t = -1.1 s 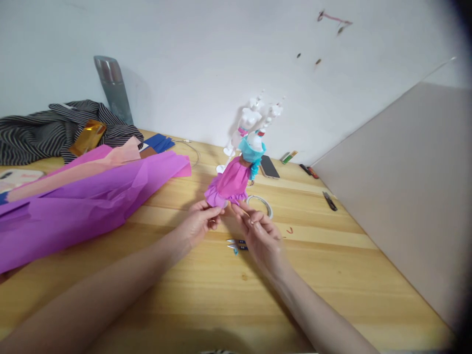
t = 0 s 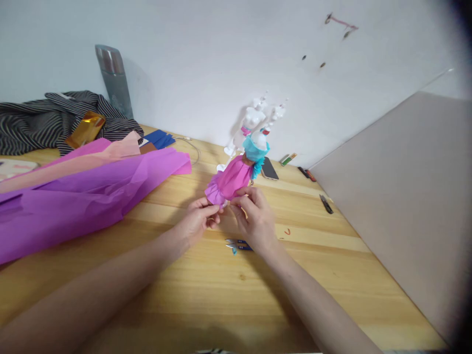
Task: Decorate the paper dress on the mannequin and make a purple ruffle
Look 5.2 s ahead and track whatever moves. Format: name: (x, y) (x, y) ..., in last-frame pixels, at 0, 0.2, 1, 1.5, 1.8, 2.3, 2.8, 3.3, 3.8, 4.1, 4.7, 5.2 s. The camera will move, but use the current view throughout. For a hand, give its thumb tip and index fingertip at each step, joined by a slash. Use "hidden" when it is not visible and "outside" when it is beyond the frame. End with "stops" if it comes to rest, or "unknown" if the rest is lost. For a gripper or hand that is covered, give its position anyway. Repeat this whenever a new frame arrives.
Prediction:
right hand: (234, 203)/(229, 207) (234, 206)/(230, 209) (228, 208)/(228, 213) (227, 208)/(227, 211) (230, 210)/(229, 211) (227, 209)/(229, 215) (230, 209)/(232, 216) (230, 208)/(232, 217) (228, 210)/(230, 217) (228, 210)/(229, 214) (231, 211)/(233, 218) (229, 210)/(230, 216)

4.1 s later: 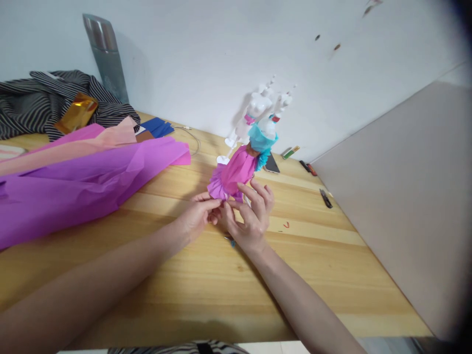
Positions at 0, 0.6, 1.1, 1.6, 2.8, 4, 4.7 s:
right hand: (229, 202)/(229, 206) (232, 203)/(233, 210) (229, 202)/(230, 208) (229, 203)/(230, 208) (229, 206)/(227, 204) (234, 204)/(237, 194) (232, 204)/(229, 203)

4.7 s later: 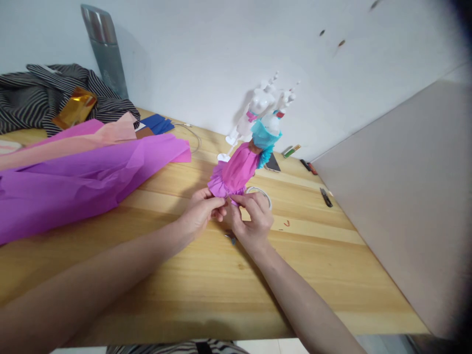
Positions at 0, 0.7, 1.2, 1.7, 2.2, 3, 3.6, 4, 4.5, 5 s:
right hand: (233, 202)/(230, 200) (240, 202)/(236, 198) (236, 204)/(226, 196) (234, 202)/(225, 195) (232, 203)/(225, 194) (232, 203)/(230, 200) (229, 204)/(225, 198) (226, 209)/(223, 196) (232, 201)/(226, 194) (229, 200)/(228, 193)

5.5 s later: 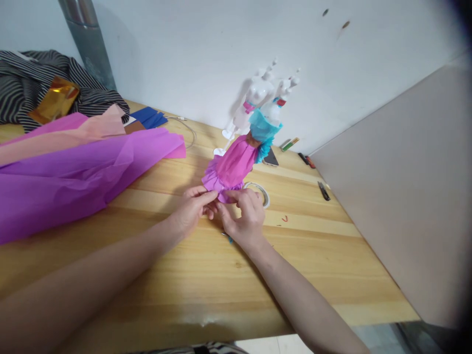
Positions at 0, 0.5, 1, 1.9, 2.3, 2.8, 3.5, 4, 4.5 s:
right hand: (221, 202)/(224, 198) (236, 197)/(237, 206) (229, 200)/(232, 200) (230, 193)/(231, 195) (230, 192)/(231, 200) (230, 193)/(229, 201) (224, 199)/(221, 194) (226, 207)/(221, 190) (227, 201)/(219, 198)

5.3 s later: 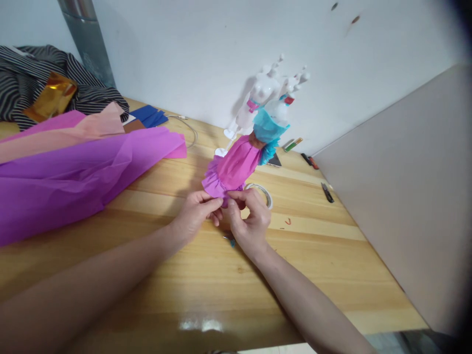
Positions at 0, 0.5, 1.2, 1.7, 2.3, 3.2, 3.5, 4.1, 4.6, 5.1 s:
left hand: (229, 201)/(225, 206) (230, 198)/(224, 206) (230, 197)/(223, 199) (228, 197)/(221, 195) (225, 195)/(217, 196) (217, 192)/(201, 191) (215, 193)/(206, 187) (211, 189)/(201, 186) (211, 186)/(201, 188) (213, 192)/(202, 190)
right hand: (231, 201)/(227, 200) (235, 199)/(228, 198) (244, 193)/(242, 192) (240, 196)/(239, 196) (317, 87)/(293, 75) (288, 92)/(281, 85) (291, 92)/(281, 86) (289, 94)/(285, 85) (284, 92)/(278, 85) (280, 91)/(273, 84)

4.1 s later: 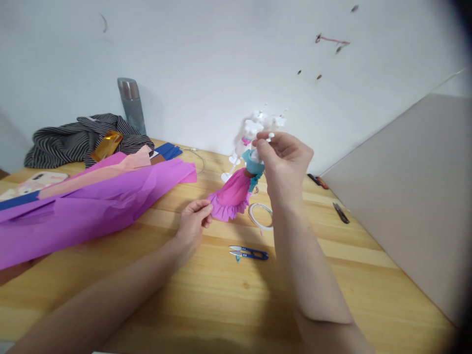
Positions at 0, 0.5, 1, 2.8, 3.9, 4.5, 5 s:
mannequin in pink, turquoise and purple paper dress: (240, 184) (238, 184) (237, 184) (235, 212) (222, 212) (220, 222) (204, 205)
left hand: (216, 206)/(208, 205) (216, 204)/(209, 206) (218, 209)/(209, 208) (223, 172)/(230, 171) (216, 157)/(231, 141) (205, 166)/(217, 160) (172, 176)/(172, 170)
right hand: (260, 142)/(257, 137) (256, 141)/(253, 137) (254, 140)/(249, 136) (248, 141)/(237, 138) (224, 150)/(214, 153) (226, 149)/(217, 165) (251, 239)/(243, 235)

